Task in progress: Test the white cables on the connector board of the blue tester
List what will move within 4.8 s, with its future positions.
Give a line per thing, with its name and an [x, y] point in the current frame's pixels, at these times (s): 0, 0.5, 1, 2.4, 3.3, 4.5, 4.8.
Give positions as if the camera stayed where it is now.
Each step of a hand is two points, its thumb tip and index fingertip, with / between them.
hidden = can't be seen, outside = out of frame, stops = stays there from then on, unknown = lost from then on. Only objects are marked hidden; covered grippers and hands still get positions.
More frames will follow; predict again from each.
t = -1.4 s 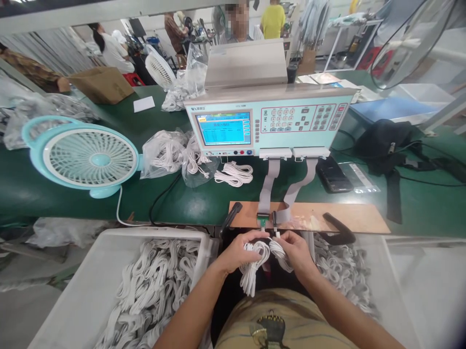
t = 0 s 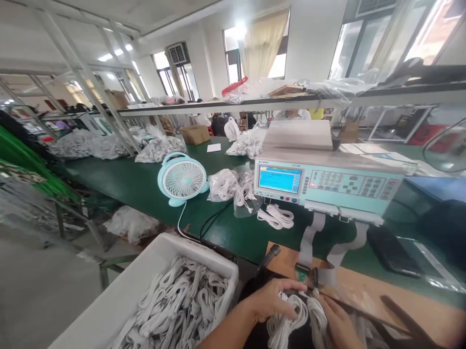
coiled white cable: [317, 318] [318, 318] [319, 325] [268, 223] stops
coiled white cable: [293, 312] [296, 313] [298, 319] [253, 311] [309, 337] [313, 320] [312, 318]
coiled white cable: [278, 332] [283, 336] outside [244, 318] hidden hidden hidden
left hand: [299, 324]/[306, 291] [304, 325]/[307, 293] [304, 326]/[309, 295] [250, 288]/[248, 278] [319, 348]/[317, 334] [305, 293]/[302, 308] [305, 292]/[301, 307]
right hand: [313, 295]/[310, 299] [314, 298]/[311, 301] [318, 299]/[317, 312] [264, 267]/[257, 266] [317, 318]/[313, 322] [317, 295]/[312, 301] [317, 296]/[313, 302]

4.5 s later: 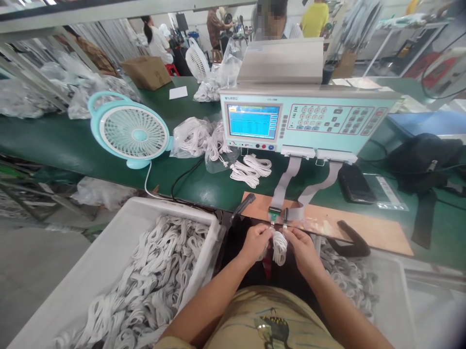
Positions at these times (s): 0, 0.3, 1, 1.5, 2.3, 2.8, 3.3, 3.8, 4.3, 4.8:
left hand: [274, 229]/[271, 240] [274, 228]/[270, 239] [276, 225]/[275, 236] [275, 221]/[275, 233] [275, 223]/[276, 234] [275, 223]/[276, 234] [275, 223]/[274, 235] [274, 224]/[274, 236] [267, 220]/[274, 236] [276, 223]/[274, 236]

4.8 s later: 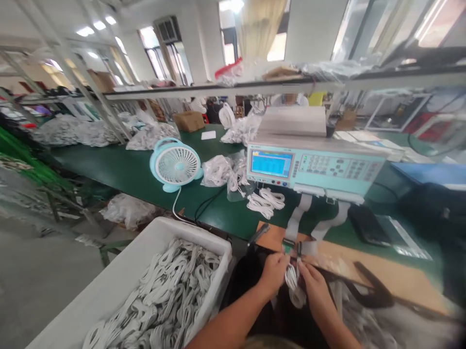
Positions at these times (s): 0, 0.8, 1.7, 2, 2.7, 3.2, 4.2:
coiled white cable: hidden [303, 306] [313, 308] [294, 309] [298, 284] stops
left hand: [290, 256]/[289, 271] [297, 269]/[301, 285] [308, 323]/[313, 323] [292, 283]/[295, 293] [293, 269]/[294, 272] [292, 269]/[291, 276] [288, 262]/[289, 275]
right hand: [297, 264]/[296, 270] [310, 328]/[303, 319] [313, 304]/[303, 300] [302, 312]/[295, 306] [300, 267]/[296, 272] [300, 266]/[297, 272] [299, 263]/[297, 267]

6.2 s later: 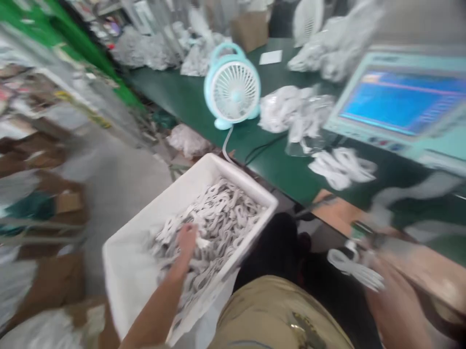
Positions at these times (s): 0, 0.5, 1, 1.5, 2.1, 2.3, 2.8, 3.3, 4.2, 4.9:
coiled white cable: hidden [358, 271] [391, 323] hidden hidden hidden hidden hidden hidden hidden
coiled white cable: hidden [328, 266] [351, 293] [413, 326] [379, 309] [368, 299] [370, 310] [359, 292] [367, 278] [364, 272]
coiled white cable: hidden [305, 274] [323, 303] [357, 320] hidden hidden hidden hidden [324, 275] [328, 273]

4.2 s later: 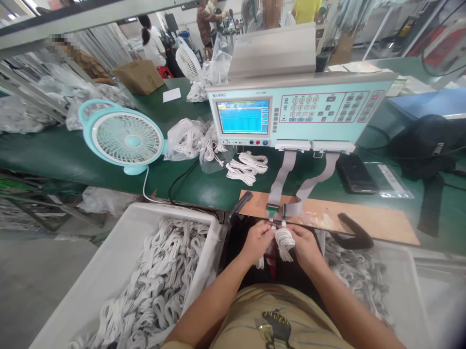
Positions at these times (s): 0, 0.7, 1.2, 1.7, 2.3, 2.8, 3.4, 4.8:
coiled white cable: [260, 262] [263, 257] [260, 261] [264, 263] [281, 275] [273, 299] [276, 296] [283, 243]
left hand: [275, 230]/[276, 240] [273, 225]/[273, 234] [274, 219]/[274, 232] [277, 224]/[278, 236] [276, 228]/[281, 241] [281, 276]/[287, 273] [274, 266]/[273, 276] [274, 234]/[277, 232]
right hand: [284, 228]/[280, 229] [283, 226]/[279, 224] [282, 228]/[278, 225] [281, 231]/[281, 235] [299, 290]/[289, 284] [278, 295]/[277, 302] [277, 292]/[282, 301] [285, 230]/[282, 233]

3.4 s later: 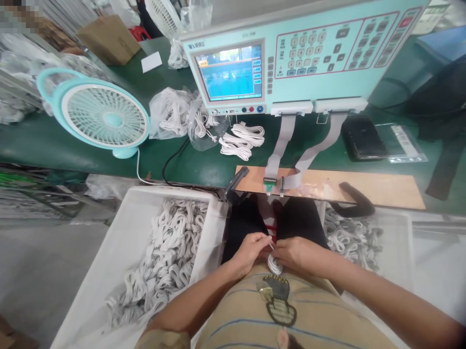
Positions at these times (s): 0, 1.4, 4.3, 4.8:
coiled white cable: [275, 262] [281, 215] [282, 217] [278, 211]
coiled white cable: hidden hidden [259, 210] [278, 217]
coiled white cable: hidden hidden [251, 236] [267, 240]
left hand: [272, 237]/[272, 245] [272, 208]/[275, 205] [252, 227]/[257, 205] unknown
right hand: [275, 258]/[280, 265] [282, 203]/[280, 206] [278, 205]/[278, 205] [273, 204]/[281, 214]

